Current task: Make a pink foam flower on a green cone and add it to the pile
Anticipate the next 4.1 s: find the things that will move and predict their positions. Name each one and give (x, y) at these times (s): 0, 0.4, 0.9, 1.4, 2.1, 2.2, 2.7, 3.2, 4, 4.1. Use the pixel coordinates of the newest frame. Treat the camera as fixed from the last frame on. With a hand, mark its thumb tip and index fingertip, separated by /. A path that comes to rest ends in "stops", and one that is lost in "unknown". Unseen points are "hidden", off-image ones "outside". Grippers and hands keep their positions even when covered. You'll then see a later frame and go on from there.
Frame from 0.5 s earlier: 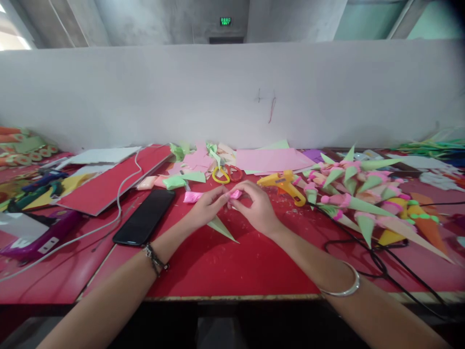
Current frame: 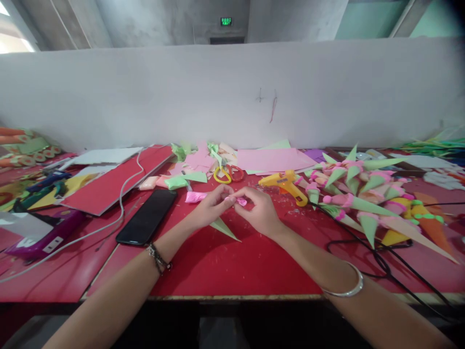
left hand: (236, 198)/(233, 203) (224, 188)/(219, 200) (208, 181)/(206, 186) (207, 180)/(212, 177) (208, 180)/(213, 178) (209, 181)/(213, 178) (209, 181)/(214, 179) (210, 183)/(215, 183) stops
right hand: (234, 202)/(232, 203) (238, 198)/(237, 200) (238, 194)/(230, 191) (237, 196)/(226, 194) (232, 203)/(232, 200) (232, 203)/(244, 197) (234, 201)/(243, 198) (233, 199)/(232, 195) (238, 192)/(229, 194) (237, 194)/(232, 201)

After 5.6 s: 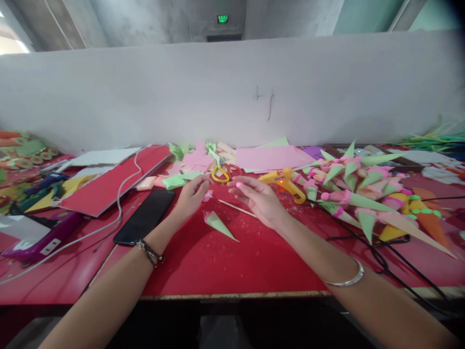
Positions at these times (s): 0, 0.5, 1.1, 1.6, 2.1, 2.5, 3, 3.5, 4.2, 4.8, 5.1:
pink clay ball: (239, 185) (244, 192) (234, 194) (233, 197) (232, 199) (231, 201) hidden hidden hidden hidden (232, 191)
left hand: (208, 183)/(212, 185) (208, 183)/(212, 187) (208, 183)/(211, 187) (208, 184)/(212, 188) (208, 184)/(212, 187) (208, 184)/(212, 188) (208, 184)/(212, 188) (208, 184)/(213, 189) (234, 214)/(233, 212) (230, 206)/(226, 210) (223, 189)/(222, 198)
right hand: (240, 185)/(237, 181) (240, 185)/(237, 192) (234, 192)/(228, 201) (231, 196)/(233, 202) (232, 196)/(224, 194) (230, 198)/(223, 205) (227, 202)/(225, 205) (229, 200)/(222, 200) (229, 206)/(228, 192) (225, 211)/(223, 191) (235, 195)/(222, 184)

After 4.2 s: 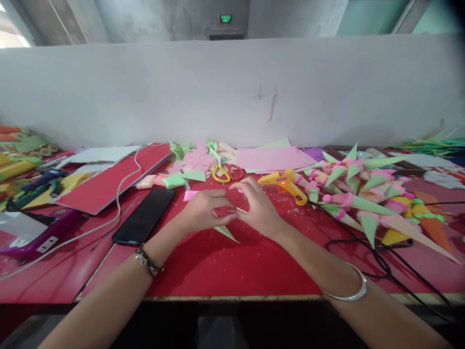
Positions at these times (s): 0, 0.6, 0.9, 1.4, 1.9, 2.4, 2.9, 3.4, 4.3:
left hand: (235, 214)/(234, 213) (230, 207)/(226, 211) (224, 189)/(223, 198) (230, 195)/(226, 209) (230, 195)/(229, 207) (221, 185)/(219, 196) (216, 181)/(222, 193) (213, 180)/(217, 178) (194, 165)/(195, 191)
right hand: (229, 207)/(229, 192) (226, 212)/(224, 192) (236, 196)/(224, 184) (234, 197)/(228, 194) (226, 205)/(225, 203) (237, 189)/(230, 182) (235, 192)/(232, 198) (237, 190)/(231, 196) (238, 188)/(228, 188)

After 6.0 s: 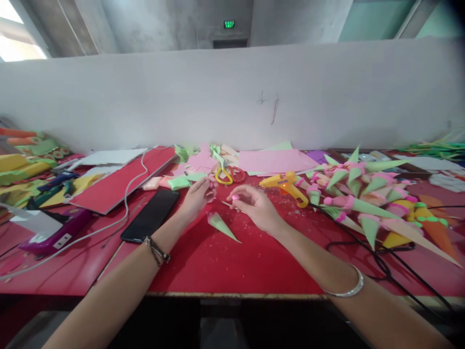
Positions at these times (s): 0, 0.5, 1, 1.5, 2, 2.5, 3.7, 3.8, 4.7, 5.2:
pink clay ball: (235, 198) hidden hidden hidden hidden hidden (251, 217) (249, 221) (246, 215) (248, 219)
left hand: (213, 182)/(215, 185) (211, 202)/(217, 203) (221, 223)/(207, 197) (216, 228)/(210, 211) (220, 226)/(219, 212) (222, 223)/(221, 206) (225, 229)/(224, 211) (225, 230)/(224, 212) (225, 230)/(225, 215) (225, 230)/(225, 217)
right hand: (232, 200)/(232, 196) (230, 203)/(224, 205) (228, 209)/(218, 207) (227, 227)/(238, 238) (233, 228)/(240, 238) (235, 233)/(247, 246) (251, 211)/(240, 219) (246, 213)/(243, 224) (244, 216)/(239, 212) (248, 212)/(237, 215)

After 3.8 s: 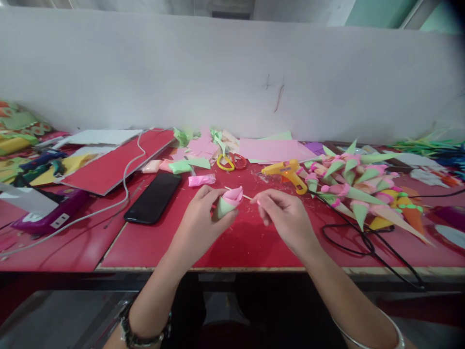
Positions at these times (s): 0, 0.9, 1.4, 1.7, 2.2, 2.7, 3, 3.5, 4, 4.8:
pink clay ball: (259, 202) (256, 196) (259, 200) (254, 198) (260, 199) (262, 193) (267, 189) (263, 195) (259, 196) (262, 193)
right hand: (257, 194)/(252, 204) (255, 197)/(249, 194) (258, 193)/(247, 196) (256, 195)/(244, 194) (261, 192)/(252, 194) (260, 194)/(256, 191) (270, 186)/(258, 182) (265, 189)/(257, 190) (261, 193)/(254, 190) (263, 191)/(257, 185)

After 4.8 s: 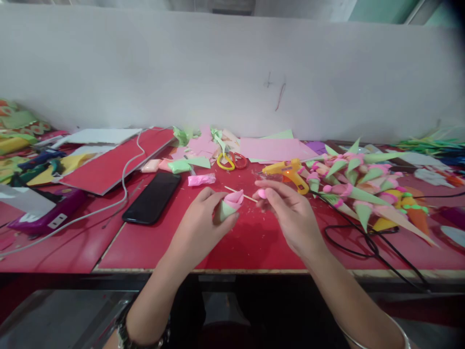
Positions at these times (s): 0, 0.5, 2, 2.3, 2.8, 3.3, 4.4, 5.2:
left hand: (235, 211)/(233, 202) (235, 213)/(233, 203) (236, 214)/(233, 204) (235, 213)/(233, 205) (236, 214)/(234, 205) (236, 214)/(233, 204) (238, 220)/(239, 210) (243, 220)/(244, 203)
right hand: (263, 191)/(258, 185) (268, 188)/(258, 186) (257, 199)/(250, 190) (257, 199)/(252, 194) (259, 197)/(252, 192) (261, 194)/(253, 190) (264, 193)/(262, 185) (260, 197)/(255, 191)

